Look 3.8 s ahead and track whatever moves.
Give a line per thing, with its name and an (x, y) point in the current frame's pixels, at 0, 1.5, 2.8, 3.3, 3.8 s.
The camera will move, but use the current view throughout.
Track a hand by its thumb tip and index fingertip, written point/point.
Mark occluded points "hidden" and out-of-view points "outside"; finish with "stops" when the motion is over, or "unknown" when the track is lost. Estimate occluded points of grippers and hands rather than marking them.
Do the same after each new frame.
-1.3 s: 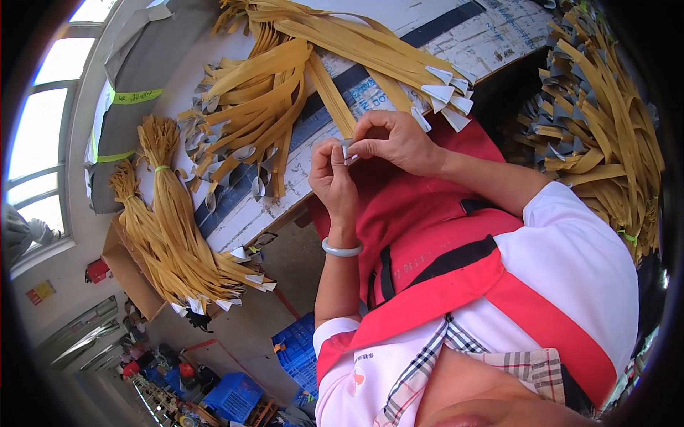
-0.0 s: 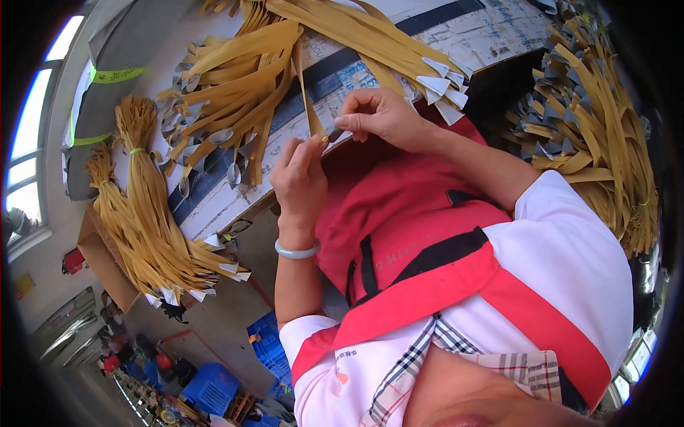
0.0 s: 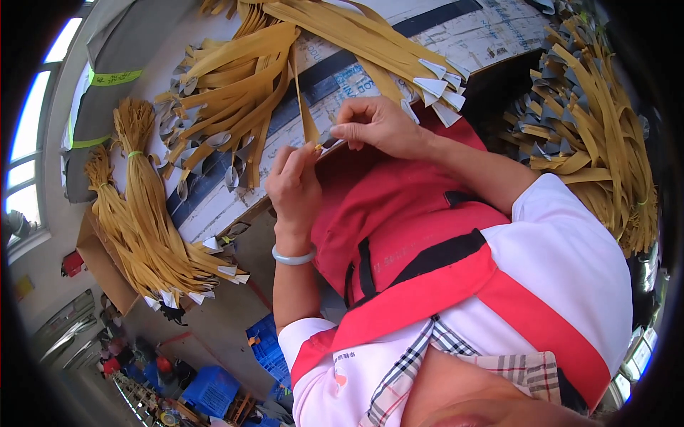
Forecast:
yellow strap with grey tip: hidden (301, 35) (303, 51) hidden hidden
left hand: (300, 154)/(302, 147) (348, 93)/(334, 87) (347, 118)/(341, 118) (207, 192)/(206, 187) (385, 127)/(381, 109)
right hand: (332, 135)/(341, 140) (352, 74)/(355, 77) (360, 83)/(369, 92) (435, 58)/(436, 55) (406, 108)/(403, 103)

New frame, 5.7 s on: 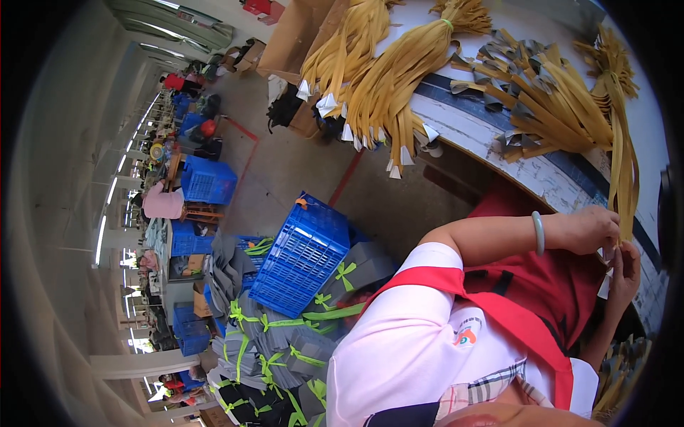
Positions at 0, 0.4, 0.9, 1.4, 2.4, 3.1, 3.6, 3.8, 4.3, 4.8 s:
yellow strap with grey tip: (618, 165) (616, 160) (621, 160) (610, 141) (550, 89) stops
left hand: (607, 249)/(609, 246) (604, 233)/(607, 224) (604, 222)/(606, 212) (596, 192)/(598, 189) (480, 123)/(481, 118) (591, 236)/(600, 234) (581, 223)/(590, 214) (582, 222)/(590, 212) (572, 203)/(573, 198) (576, 210)/(582, 204)
right hand: (620, 255)/(622, 244) (612, 236)/(615, 228) (607, 224)/(609, 221) (604, 205)/(606, 206) (618, 269)/(619, 261) (598, 243)/(599, 245) (598, 226)/(594, 227) (599, 222)/(595, 223) (581, 217)/(583, 217) (595, 216)/(590, 219)

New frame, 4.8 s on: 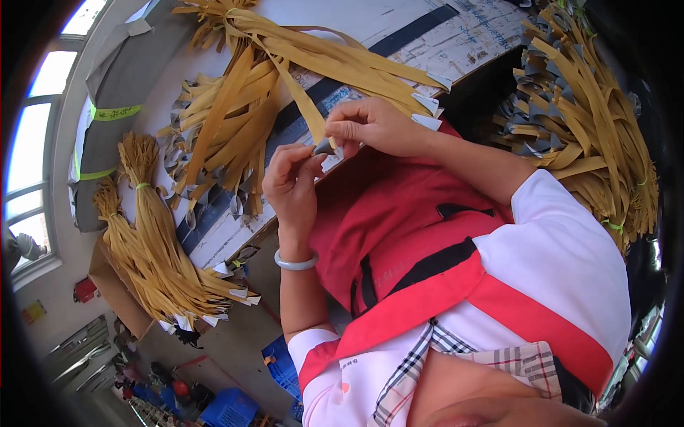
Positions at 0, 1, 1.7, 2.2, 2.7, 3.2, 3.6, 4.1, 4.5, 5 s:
yellow strap with grey tip: (296, 91) (222, 103) (222, 103) hidden hidden hidden hidden hidden hidden hidden
yellow strap with grey tip: hidden (324, 74) (306, 83) (304, 85) (313, 87) hidden hidden hidden hidden hidden
yellow strap with grey tip: hidden hidden hidden hidden hidden hidden (345, 72) (343, 74) (337, 85) (317, 96)
left hand: (319, 157)/(314, 149) (360, 145)/(355, 133) (352, 160)/(348, 152) (335, 147)/(328, 149) (331, 157)/(331, 153) (206, 212)/(196, 209) (367, 159)/(369, 153) (385, 168)/(387, 162) (382, 163)/(379, 151) (359, 171)/(355, 166)
right hand: (331, 135)/(334, 140) (400, 127)/(396, 112) (363, 154)/(363, 147) (341, 144)/(344, 137) (344, 135)/(350, 136) (425, 94)/(433, 92) (416, 106)/(426, 109) (410, 128)/(417, 122) (397, 131)/(398, 140) (367, 168)/(359, 157)

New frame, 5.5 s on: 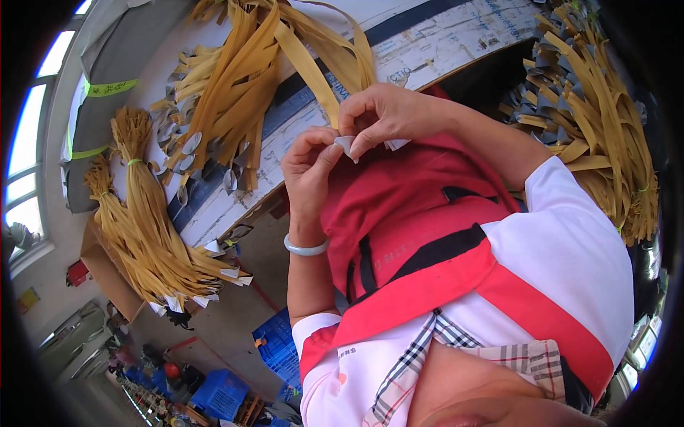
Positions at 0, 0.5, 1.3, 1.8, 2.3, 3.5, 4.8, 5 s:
yellow strap with grey tip: (307, 66) (304, 58) (229, 98) hidden hidden hidden hidden hidden
yellow strap with grey tip: hidden hidden hidden (339, 53) (297, 49) (297, 62) (249, 46) (249, 46)
left hand: (341, 148)/(336, 143) (328, 139)/(330, 134) (206, 195)/(195, 193) (388, 120)/(380, 112) (380, 113)/(371, 106) (314, 119)/(307, 119) (374, 152)/(383, 138) (363, 156)/(370, 145)
right hand: (352, 152)/(354, 144) (335, 127)/(342, 123) (391, 97)/(400, 100) (404, 119)/(400, 114) (393, 91)/(389, 89) (330, 115)/(336, 111) (400, 135)/(402, 137) (398, 154)/(400, 150)

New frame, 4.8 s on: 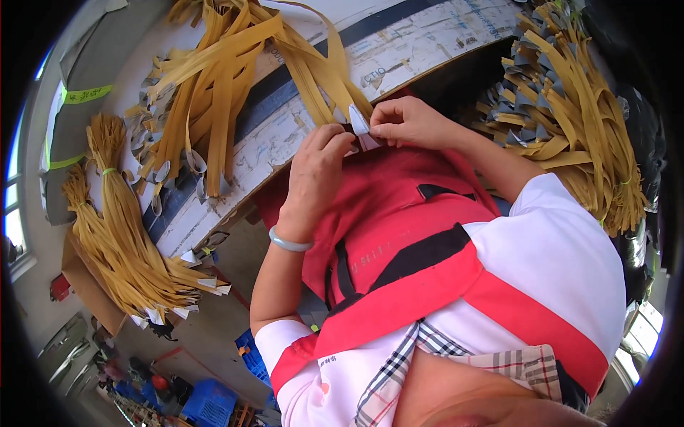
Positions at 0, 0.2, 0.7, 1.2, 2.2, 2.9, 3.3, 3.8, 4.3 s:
yellow strap with grey tip: (302, 80) (309, 83) (302, 84) (283, 82) (256, 99) (197, 110) stops
yellow strap with grey tip: hidden hidden hidden hidden hidden (281, 76) (271, 73) (259, 83) (267, 72)
left hand: (348, 154)/(357, 139) (337, 158)/(343, 146) (336, 160)/(330, 155) (307, 143)/(308, 140) (234, 166)/(226, 169) (341, 150)/(332, 143) (318, 165)/(309, 156) (306, 163)/(297, 151) (284, 145)/(282, 138)
right hand: (375, 135)/(377, 137) (373, 155)/(375, 150) (352, 157)/(345, 151) (327, 136)/(337, 132) (328, 112)/(337, 120) (347, 141)/(347, 150) (324, 159)/(322, 151) (310, 151)/(309, 148) (296, 133)/(298, 122)

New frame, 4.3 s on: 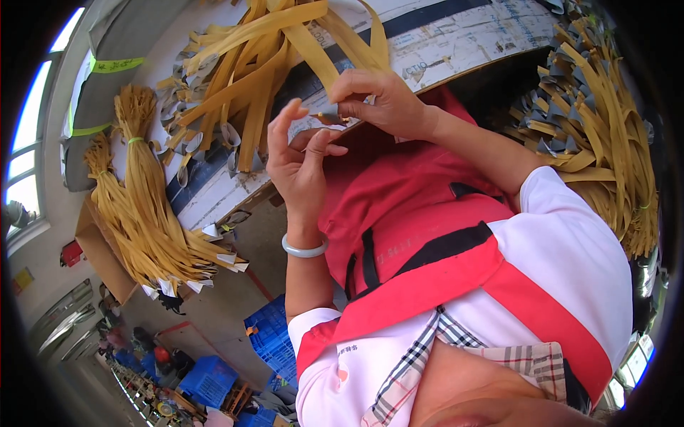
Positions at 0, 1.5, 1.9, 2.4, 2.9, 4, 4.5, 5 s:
yellow strap with grey tip: (312, 56) (246, 83) (246, 83) (246, 83) (246, 83) hidden hidden hidden
yellow strap with grey tip: hidden (340, 74) (335, 71) (341, 71) (358, 80) (343, 71) (329, 65) (356, 60)
left hand: (324, 128)/(323, 121) (369, 150)/(366, 142) (360, 146)/(352, 136) (356, 145)/(353, 140) (348, 156)/(343, 147) (354, 157)/(351, 150) (343, 145)/(339, 139) (327, 130)/(321, 118)
right hand: (337, 118)/(339, 107) (398, 157)/(388, 146) (383, 163)/(364, 141) (370, 160)/(365, 147) (375, 171)/(370, 158) (360, 148)/(364, 140) (358, 152)/(360, 141) (349, 119)/(345, 114)

